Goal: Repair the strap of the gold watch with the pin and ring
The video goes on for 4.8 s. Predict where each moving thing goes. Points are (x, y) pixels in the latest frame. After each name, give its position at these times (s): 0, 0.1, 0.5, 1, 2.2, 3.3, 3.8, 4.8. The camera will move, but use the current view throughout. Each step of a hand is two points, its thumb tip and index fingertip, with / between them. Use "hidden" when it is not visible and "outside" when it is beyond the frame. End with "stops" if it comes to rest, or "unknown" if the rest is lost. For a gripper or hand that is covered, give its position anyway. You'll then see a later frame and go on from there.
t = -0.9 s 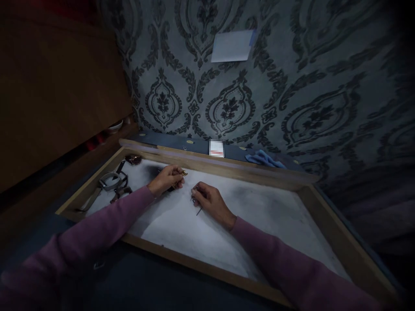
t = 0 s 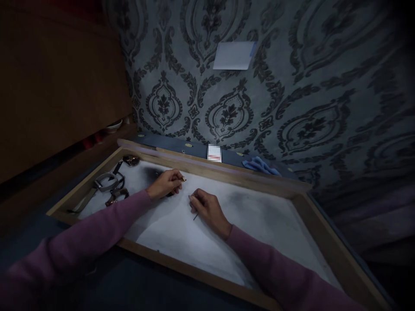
gold watch with dark strap: (178, 184) (178, 184) (175, 183) (169, 178) (182, 187) (208, 206) (200, 224) (187, 236)
left hand: (184, 184)/(182, 181) (183, 184)/(182, 181) (182, 181)/(180, 177) (179, 169)/(173, 167) (188, 177)/(181, 175) (210, 214)/(203, 208) (202, 234)/(195, 228) (187, 242)/(182, 235)
right hand: (189, 196)/(192, 205) (189, 196)/(193, 205) (190, 195)/(196, 202) (193, 198)/(193, 201) (180, 200)/(181, 197) (232, 193)/(231, 193) (227, 202)/(231, 203) (196, 229)/(194, 230)

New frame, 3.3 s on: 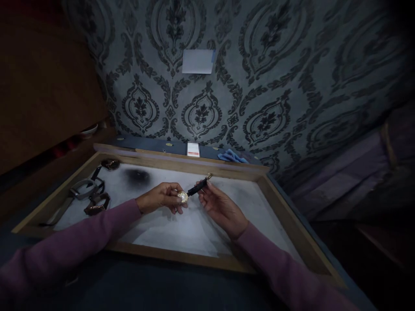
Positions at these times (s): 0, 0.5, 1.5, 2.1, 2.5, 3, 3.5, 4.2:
gold watch with dark strap: (186, 195) (181, 213) (170, 226) stops
thin metal pin: hidden hidden hidden (165, 193) (167, 195) (170, 204) (174, 209) (180, 210)
left hand: (186, 201)/(182, 198) (181, 219)/(176, 217) (168, 230)/(164, 225) (168, 229)/(163, 226) (167, 227)/(161, 223) (165, 201)/(164, 202) (168, 206)/(169, 207) (172, 207)/(172, 209)
right hand: (204, 181)/(204, 181) (203, 190)/(207, 191) (179, 218)/(177, 220) (175, 194)/(172, 195) (187, 206)/(184, 209) (187, 211)/(185, 212) (187, 210)/(185, 213) (186, 204)/(183, 208)

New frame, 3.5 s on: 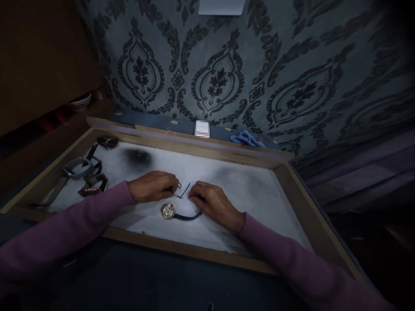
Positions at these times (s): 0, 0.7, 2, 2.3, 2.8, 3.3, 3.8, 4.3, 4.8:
thin metal pin: (178, 196) (184, 198) (199, 193) (197, 195) (196, 196) (196, 196) (195, 197) (191, 195) (190, 195)
left hand: (171, 192)/(172, 194) (175, 194)/(176, 196) (172, 198)/(190, 201) (173, 199)/(189, 203) (174, 198)/(188, 203) (173, 199)/(188, 203) (174, 199)/(188, 204) (174, 196)/(181, 201) (172, 195)/(180, 199)
right hand: (192, 197)/(190, 201) (192, 192)/(188, 195) (199, 191)/(201, 192) (200, 196)/(203, 198) (199, 197)/(201, 199) (199, 197)/(200, 201) (199, 197)/(201, 201) (195, 195)/(197, 201) (195, 195)/(198, 200)

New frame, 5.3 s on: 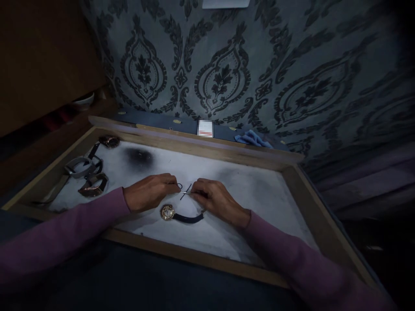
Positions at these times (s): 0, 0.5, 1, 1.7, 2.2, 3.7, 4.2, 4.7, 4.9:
left hand: (168, 188)/(182, 195) (169, 192)/(180, 197) (171, 196)/(180, 200) (172, 197)/(180, 201) (172, 197)/(180, 200) (171, 199)/(179, 201) (172, 199)/(178, 201) (169, 197)/(179, 202) (169, 196)/(179, 201)
right hand: (193, 194)/(190, 198) (197, 198)/(202, 204) (196, 199)/(199, 204) stops

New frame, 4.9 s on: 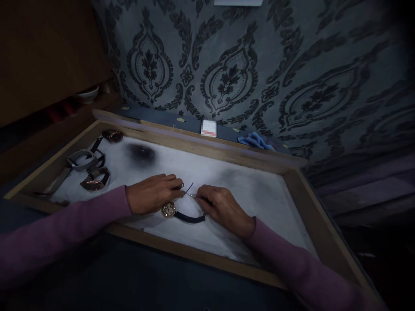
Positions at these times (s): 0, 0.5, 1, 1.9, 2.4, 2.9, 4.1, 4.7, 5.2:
left hand: (171, 193)/(181, 199) (168, 192)/(180, 198) (168, 191)/(180, 197) (165, 189)/(182, 197) (170, 189)/(185, 196) (177, 187)/(182, 190) (178, 189)/(181, 191) stops

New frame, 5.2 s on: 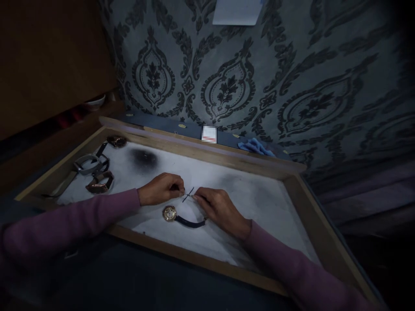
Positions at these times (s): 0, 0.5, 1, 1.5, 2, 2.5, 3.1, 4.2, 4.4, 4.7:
thin metal pin: (190, 195) (192, 192) (191, 193) (191, 195) (192, 193) (191, 193) (191, 192) (191, 190) (194, 189) (194, 186)
right hand: (193, 196)/(194, 204) (196, 192)/(196, 201) (195, 192)/(196, 201) (195, 195)/(195, 202) (196, 193)/(197, 202) (196, 192)/(195, 201) (194, 191)/(198, 206) (195, 191)/(198, 200) (196, 188)/(200, 204) (196, 185)/(198, 200)

